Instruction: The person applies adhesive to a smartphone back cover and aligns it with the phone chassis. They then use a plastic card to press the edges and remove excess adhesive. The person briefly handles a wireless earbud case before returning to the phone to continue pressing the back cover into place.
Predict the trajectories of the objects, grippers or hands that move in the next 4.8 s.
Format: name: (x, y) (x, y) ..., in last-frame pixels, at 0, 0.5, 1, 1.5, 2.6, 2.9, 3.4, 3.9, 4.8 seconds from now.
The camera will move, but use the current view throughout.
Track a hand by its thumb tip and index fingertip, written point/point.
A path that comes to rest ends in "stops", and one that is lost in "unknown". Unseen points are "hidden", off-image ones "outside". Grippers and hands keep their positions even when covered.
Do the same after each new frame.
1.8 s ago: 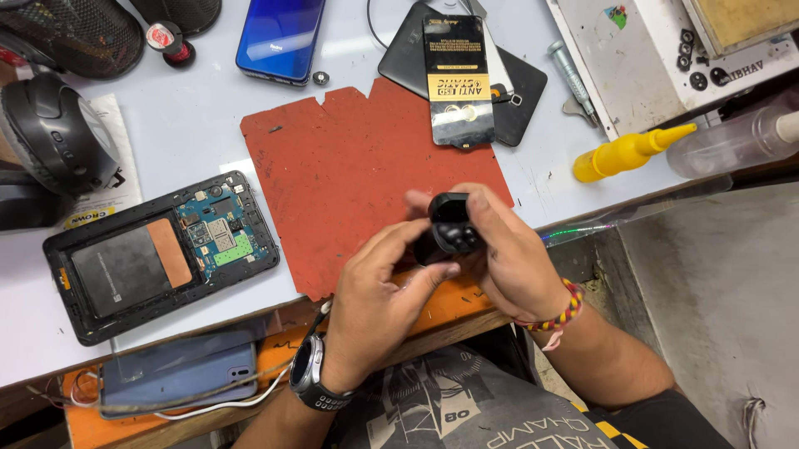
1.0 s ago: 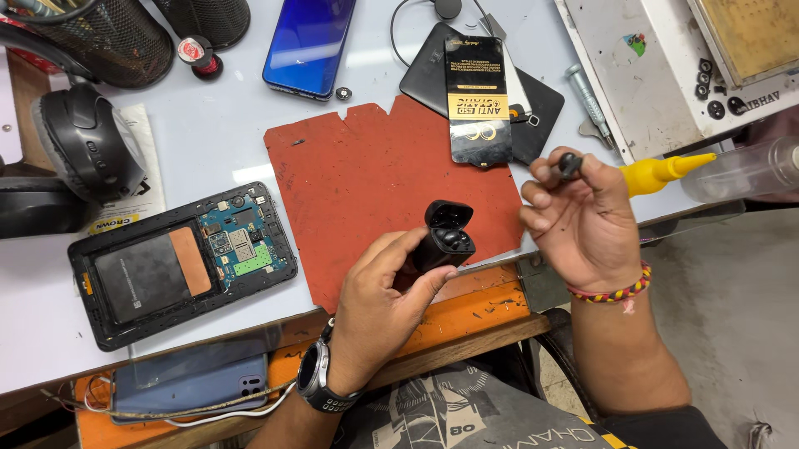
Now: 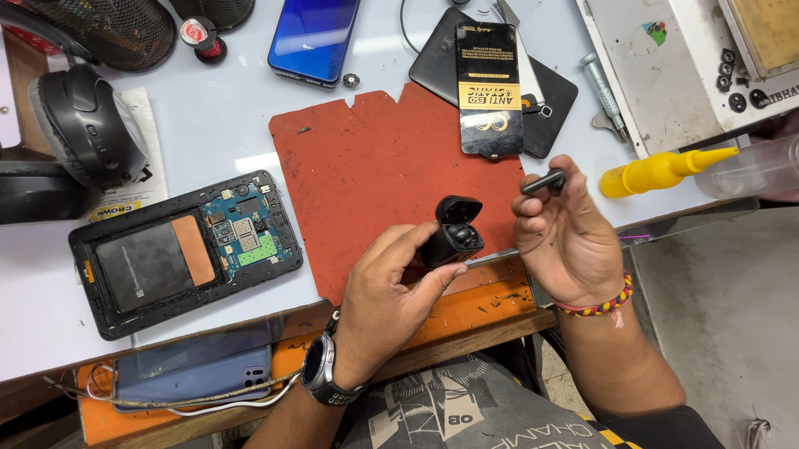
black wireless earbud: (546, 182) (544, 203) (542, 225) (540, 247) hidden hidden (502, 213) (473, 230) hidden
black wireless earbud: (462, 232) (464, 238) (549, 180) (491, 240) (461, 229) (454, 221) (451, 214) (455, 217) hidden
left hand: (462, 271)/(442, 227) (459, 271)/(446, 229) (436, 265)/(436, 220) (429, 263)/(428, 219) (442, 261)/(432, 216) (455, 264)/(438, 217) stops
right hand: (580, 181)/(559, 167) (476, 258)/(465, 229) (580, 184)/(547, 176) (498, 257)/(507, 224) (475, 250)/(469, 214) (500, 241)/(485, 196) (506, 225)/(518, 203) (489, 249)/(486, 192) (460, 262)/(469, 207)

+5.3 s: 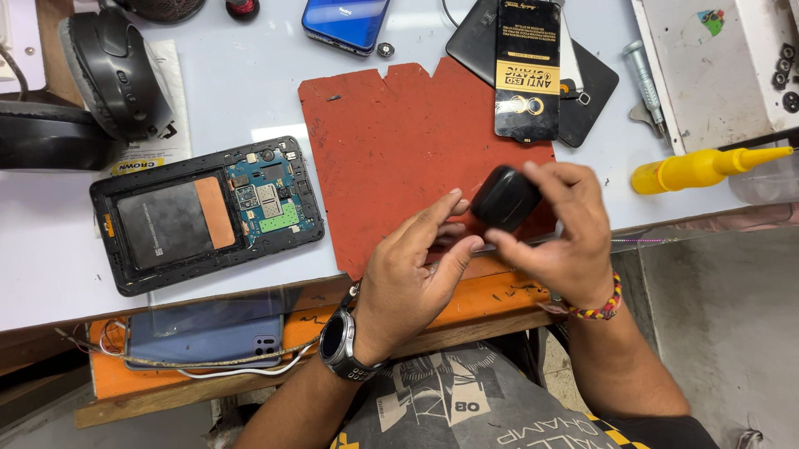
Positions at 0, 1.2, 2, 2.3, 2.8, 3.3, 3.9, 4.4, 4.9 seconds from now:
black earbud charging case: (504, 198) (498, 224) (479, 209) (484, 210) (554, 159) (542, 165) (542, 161) stops
black wireless earbud: hidden (519, 229) (495, 197) (499, 199) hidden hidden hidden hidden hidden
black wireless earbud: hidden (501, 227) (477, 190) (478, 194) hidden hidden hidden hidden hidden
large black phone with exposed internals: (207, 216) (207, 216) (207, 216) (207, 216) (207, 216) (218, 212) (223, 212) (320, 236) (410, 206)
left hand: (476, 247)/(458, 192) (482, 268)/(467, 188) (472, 251)/(445, 180) (478, 253)/(454, 184) (457, 285)/(445, 222) (251, 270)/(196, 160) (236, 277)/(184, 158) (357, 380)/(257, 186) (429, 226)/(405, 176)
right hand: (494, 233)/(530, 164) (530, 191)/(513, 178) (496, 257)/(504, 188) (478, 257)/(499, 186) (538, 191)/(577, 138) (531, 199)/(565, 143) (529, 197)/(567, 139) (528, 209)/(568, 157) (471, 356)/(456, 253)

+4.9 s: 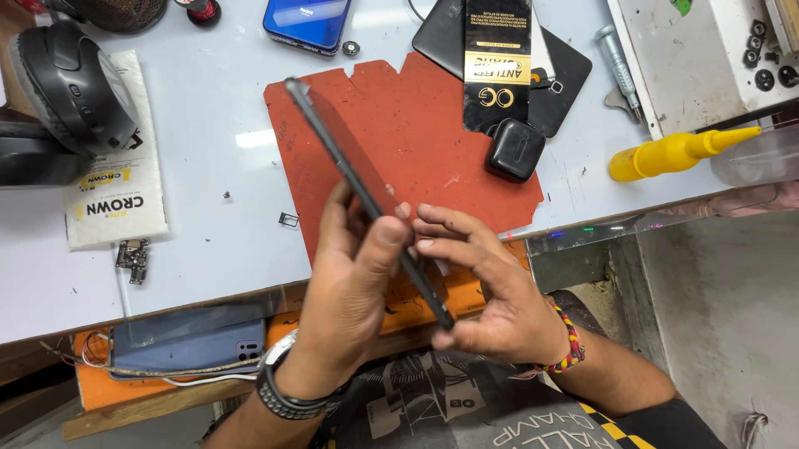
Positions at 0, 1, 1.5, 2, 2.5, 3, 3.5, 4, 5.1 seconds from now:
black earbud charging case: (514, 150) (514, 150) (514, 150) (514, 150) (514, 150) (532, 130) (573, 149) stops
large black phone with exposed internals: (368, 203) (416, 180) (422, 174) (423, 175) (414, 172) (417, 175) (417, 190) (410, 204) (345, 191)
black and gold anti-static plastic card: (497, 62) (497, 62) (497, 62) (497, 62) (497, 62) (497, 62) (492, 52) (491, 44) (590, 300)
left hand: (388, 223)/(372, 173) (456, 305)/(436, 242) (454, 304)/(435, 237) (452, 309)/(429, 236) (445, 306)/(412, 210) (453, 309)/(418, 210) (424, 320)/(414, 223) (408, 334)/(409, 231) (256, 232)/(310, 176)
right hand: (439, 354)/(423, 249) (442, 315)/(447, 234) (449, 310)/(457, 217) (448, 306)/(458, 220) (454, 286)/(455, 204) (458, 203)/(469, 156) (469, 152)/(495, 99) (480, 101)/(506, 59) (513, 280)/(526, 258)

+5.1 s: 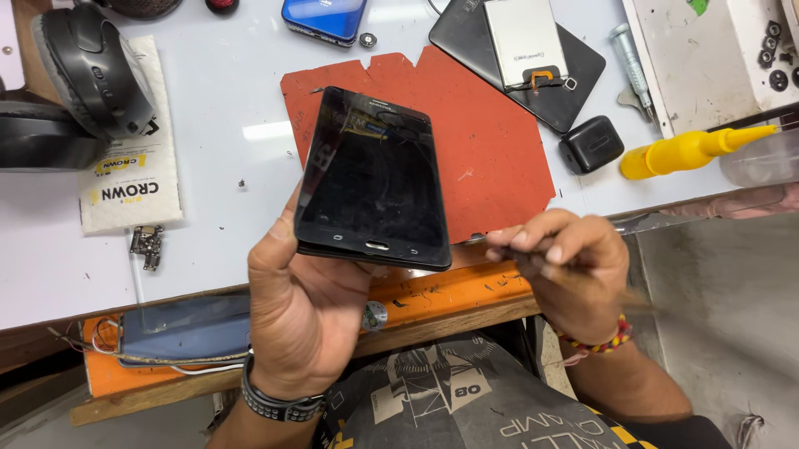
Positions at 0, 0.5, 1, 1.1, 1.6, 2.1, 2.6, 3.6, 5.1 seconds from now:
large black phone with exposed internals: (373, 178) (412, 185) (426, 187) (429, 186) (445, 189) (453, 189) (484, 174) (473, 173) (375, 141)
black and gold anti-static plastic card: (612, 293) (562, 377) (547, 375) (548, 379) (535, 385) (529, 378) (611, 365) (654, 253) (553, 185)
left hand: (283, 217)/(334, 164) (375, 256)/(366, 178) (422, 269)/(389, 184) (429, 270)/(392, 185) (474, 282)/(418, 191) (486, 277)/(421, 183) (525, 284)/(490, 203) (434, 288)/(455, 185) (312, 194)/(327, 173)
right hand: (535, 272)/(549, 251) (527, 338)/(553, 311) (526, 342)/(553, 316) (518, 346)/(553, 320) (515, 354)/(556, 331) (510, 334)/(553, 316) (528, 299)/(548, 292) (528, 292)/(564, 139) (464, 166)/(462, 136)

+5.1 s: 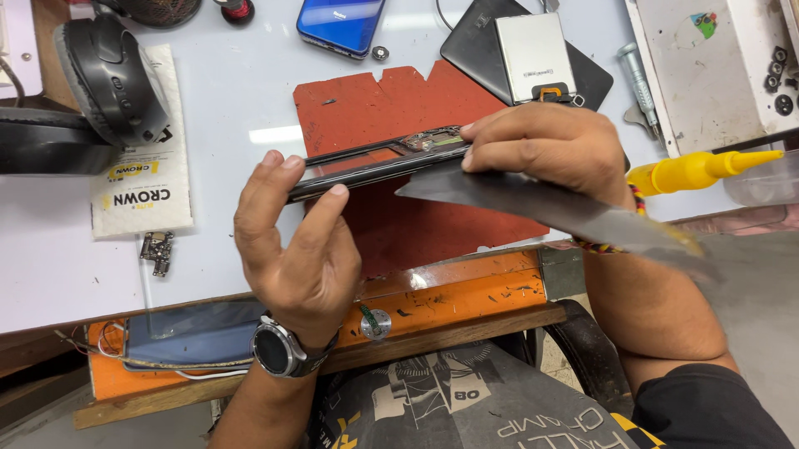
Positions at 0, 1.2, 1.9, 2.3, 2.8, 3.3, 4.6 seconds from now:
large black phone with exposed internals: (387, 162) (376, 141) (388, 131) (386, 124) (385, 122) (384, 124) (377, 135)
black and gold anti-static plastic card: (562, 215) (581, 169) (610, 144) (644, 131) (666, 60) (562, 55) (562, 55)
left hand: (323, 210)/(340, 191) (348, 187)/(335, 158) (356, 175)/(335, 145) (361, 167)/(334, 130) (361, 166)/(333, 131) (360, 165)/(331, 138) (393, 164)/(376, 141)
right hand: (474, 189)/(473, 161) (478, 141)/(490, 123) (497, 124)/(510, 109) (500, 120)/(520, 108) (561, 79)/(560, 58) (511, 142)/(543, 131) (499, 137)/(547, 145)

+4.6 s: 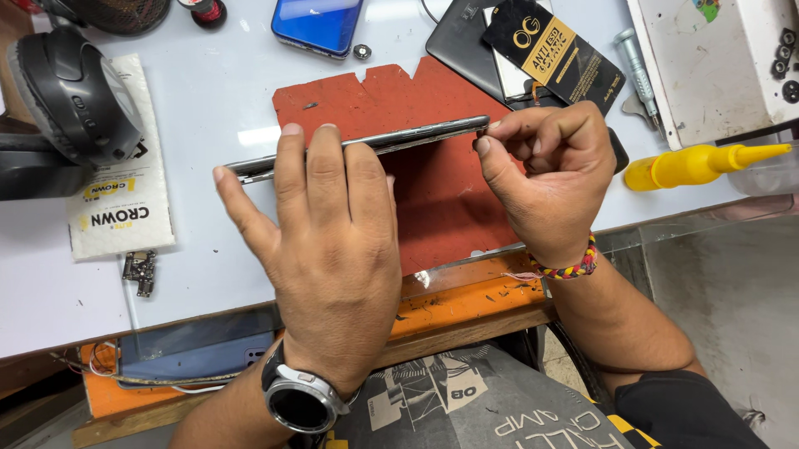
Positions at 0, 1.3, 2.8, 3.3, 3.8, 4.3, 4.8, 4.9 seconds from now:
large black phone with exposed internals: (356, 147) (351, 139) stops
black and gold anti-static plastic card: (552, 54) (552, 54) (578, 76) (673, 55) (604, 140) (597, 233) (572, 230) (574, 234)
left hand: (374, 176)/(355, 153) (394, 158)/(387, 136) (382, 164)/(394, 147) (384, 162)/(392, 137) (383, 160)/(388, 134) (382, 162)/(390, 139) (387, 159)/(394, 139) (390, 159)/(394, 138)
right hand: (488, 141)/(538, 150) (474, 140)/(516, 145) (577, 84)/(574, 58) (555, 115)/(592, 68) (506, 160)/(533, 138) (530, 170)/(556, 155) (522, 194)/(544, 151) (518, 190)/(541, 153)

